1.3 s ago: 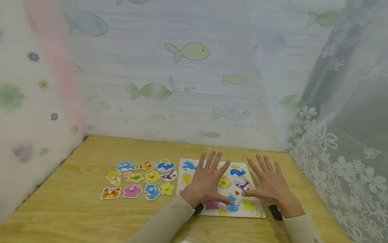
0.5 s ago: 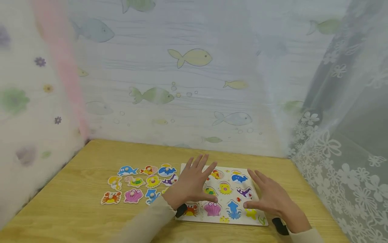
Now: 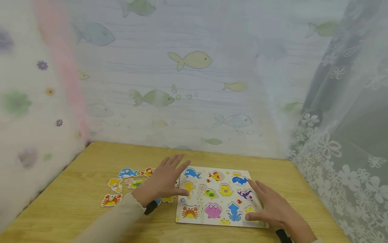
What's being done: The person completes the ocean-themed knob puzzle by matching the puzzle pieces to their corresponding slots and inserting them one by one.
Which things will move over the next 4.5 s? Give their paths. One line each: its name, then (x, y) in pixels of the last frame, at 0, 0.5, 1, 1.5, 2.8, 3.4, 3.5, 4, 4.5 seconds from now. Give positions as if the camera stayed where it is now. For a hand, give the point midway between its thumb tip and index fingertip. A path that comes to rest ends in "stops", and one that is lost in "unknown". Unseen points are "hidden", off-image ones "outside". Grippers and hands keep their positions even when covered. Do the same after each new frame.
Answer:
dark blue whale puzzle piece: (167, 173) (167, 173) (167, 173) (167, 173) (168, 173) (169, 173) (169, 173) (172, 172) (190, 174)
left hand: (188, 177) (165, 172) (155, 171) (157, 172) (168, 172) (168, 173) (168, 173) (171, 171) (188, 173)
right hand: (246, 197) (250, 206) stops

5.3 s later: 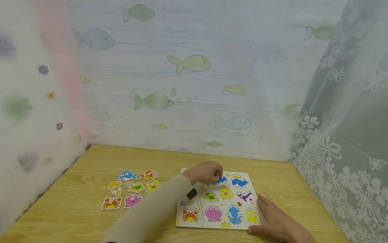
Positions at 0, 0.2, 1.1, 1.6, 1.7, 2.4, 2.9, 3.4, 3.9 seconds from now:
dark blue whale puzzle piece: (219, 180) (223, 181) (232, 183) (231, 182) (231, 182) (238, 181) stops
left hand: (217, 179) (222, 180) (230, 183) (228, 183) (228, 183) (235, 182) (237, 183) stops

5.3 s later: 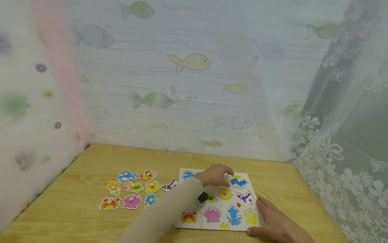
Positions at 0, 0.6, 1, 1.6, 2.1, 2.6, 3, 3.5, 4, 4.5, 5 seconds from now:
red and yellow fish puzzle piece: (149, 175) (149, 175) (149, 175) (149, 175) (149, 175) (149, 175) (149, 175) (163, 173) (182, 175) (198, 178) (211, 180)
left hand: (230, 181) (208, 182) (186, 178) (158, 171) (151, 174) (149, 176) (149, 175) (161, 172) (182, 175) (197, 177) (209, 179)

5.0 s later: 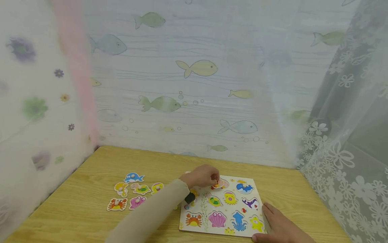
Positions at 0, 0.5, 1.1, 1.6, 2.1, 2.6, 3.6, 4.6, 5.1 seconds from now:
left hand: (215, 183) (220, 183) (220, 183) (221, 181) (209, 179) (181, 177) (135, 177) (134, 177) (136, 175)

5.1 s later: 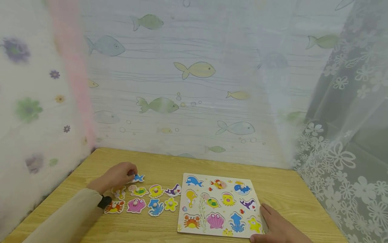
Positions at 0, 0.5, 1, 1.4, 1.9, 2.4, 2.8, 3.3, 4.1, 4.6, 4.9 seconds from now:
light blue dolphin puzzle piece: (135, 178) (155, 177) (175, 179) (188, 180) (195, 181) stops
left hand: (134, 177) (154, 176) (175, 178) (186, 180) (193, 180) (194, 179) (194, 179) (190, 181) (177, 193) stops

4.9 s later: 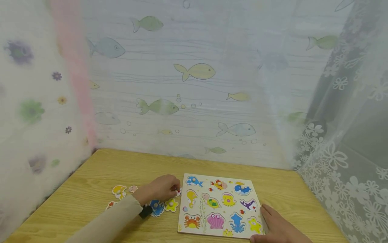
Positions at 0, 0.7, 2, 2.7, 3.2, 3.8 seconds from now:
purple orca puzzle piece: (175, 191) (176, 192) (214, 197) (230, 204) (243, 207) (248, 206)
left hand: (177, 193) (176, 193) (213, 198) (229, 204) (241, 208) (245, 206)

